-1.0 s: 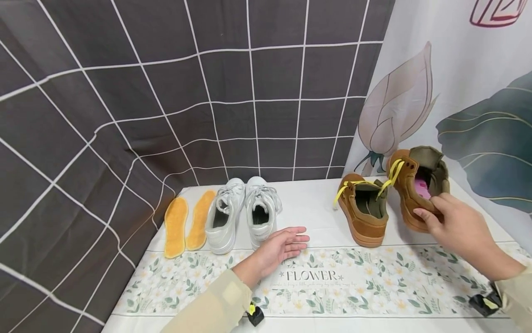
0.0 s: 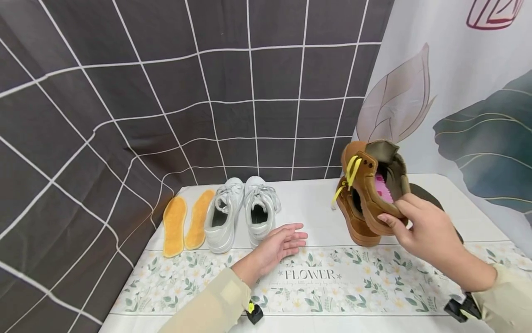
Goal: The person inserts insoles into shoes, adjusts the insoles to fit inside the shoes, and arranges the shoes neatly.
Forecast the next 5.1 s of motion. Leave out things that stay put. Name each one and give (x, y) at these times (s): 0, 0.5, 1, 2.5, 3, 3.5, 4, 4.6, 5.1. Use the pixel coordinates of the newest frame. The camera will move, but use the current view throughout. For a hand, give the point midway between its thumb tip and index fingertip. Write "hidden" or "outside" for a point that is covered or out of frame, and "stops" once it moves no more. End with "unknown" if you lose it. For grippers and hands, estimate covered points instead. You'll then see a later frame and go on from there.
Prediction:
brown shoe with yellow laces: (377, 186) (350, 199) (325, 216) (311, 231) (310, 231) (311, 232) stops
left hand: (302, 229) (302, 224) (308, 212) (306, 226) (301, 223) (298, 205) (295, 206) stops
right hand: (394, 222) (371, 237) (343, 252) (316, 266) (315, 268) (315, 267) (316, 267) (314, 263) (340, 239)

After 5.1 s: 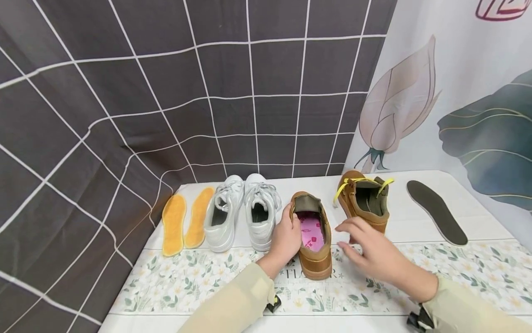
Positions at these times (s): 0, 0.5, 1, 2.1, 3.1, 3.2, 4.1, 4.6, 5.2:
right hand: (343, 238) (407, 195) (437, 203) (433, 206) (439, 216) (440, 219) (440, 216) (433, 205) (422, 198)

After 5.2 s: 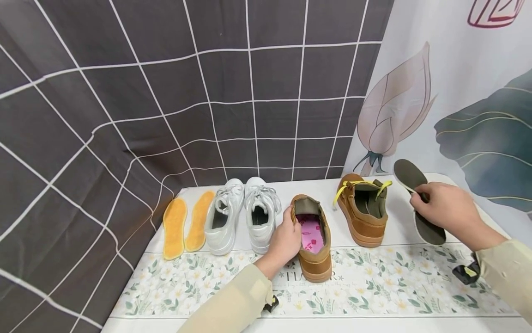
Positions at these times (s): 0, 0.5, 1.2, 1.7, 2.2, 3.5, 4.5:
dark olive insole: (420, 201) (390, 214) (346, 241) (333, 248) (326, 245) (313, 245) (316, 245)
right hand: (419, 199) (388, 208) (344, 239) (330, 245) (329, 242) (313, 234) (309, 234)

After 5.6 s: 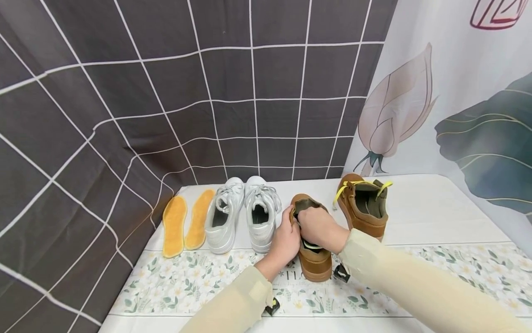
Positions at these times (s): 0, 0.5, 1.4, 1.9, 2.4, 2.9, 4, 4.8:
brown shoe with yellow laces: (313, 240) (313, 240) (313, 240) (313, 239) (313, 239) (311, 234) (311, 233) (320, 220)
dark olive insole: (312, 244) (310, 246) (303, 220) (303, 219) (303, 218) (310, 231) (313, 232) (324, 219)
left hand: (297, 211) (297, 211) (297, 211) (296, 211) (297, 210) (299, 218) (302, 230) (310, 223)
right hand: (306, 226) (307, 227) (311, 239) (310, 240) (308, 236) (315, 262) (318, 274) (340, 259)

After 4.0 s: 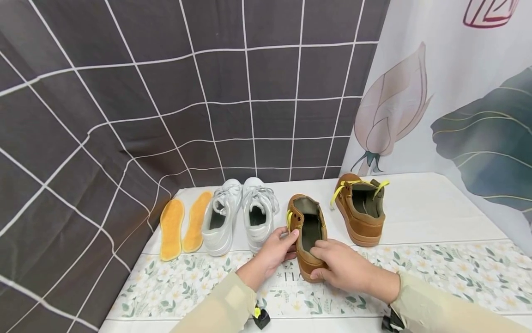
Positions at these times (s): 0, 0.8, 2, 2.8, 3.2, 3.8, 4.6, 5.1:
brown shoe with yellow laces: (308, 234) (319, 220) (404, 180) (415, 199) (403, 207) (396, 207) stops
dark olive insole: (310, 232) (321, 219) (411, 181) (418, 194) (405, 203) (397, 203) stops
left hand: (300, 231) (308, 224) (296, 238) (285, 245) (285, 245) (285, 248) (279, 255) (263, 258)
right hand: (316, 274) (337, 260) (418, 220) (430, 227) (418, 233) (407, 233) (406, 213) (378, 205)

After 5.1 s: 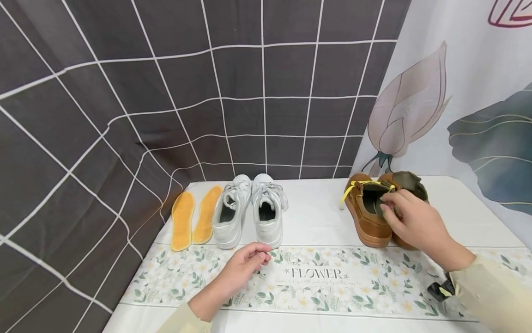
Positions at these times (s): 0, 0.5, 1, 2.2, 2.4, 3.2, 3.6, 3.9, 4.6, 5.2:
white sneaker: (268, 209) (268, 209) (268, 209) (267, 210) (268, 209) (276, 208) (287, 212) (294, 217) (297, 220) (298, 223)
left hand: (271, 254) (260, 249) (253, 243) (250, 237) (251, 239) (259, 224) (278, 216) (289, 221) (296, 222) (295, 224)
right hand: (389, 205) (341, 209) (301, 218) (270, 236) (269, 237) (282, 248) (294, 253) (299, 255) (302, 255) (302, 251)

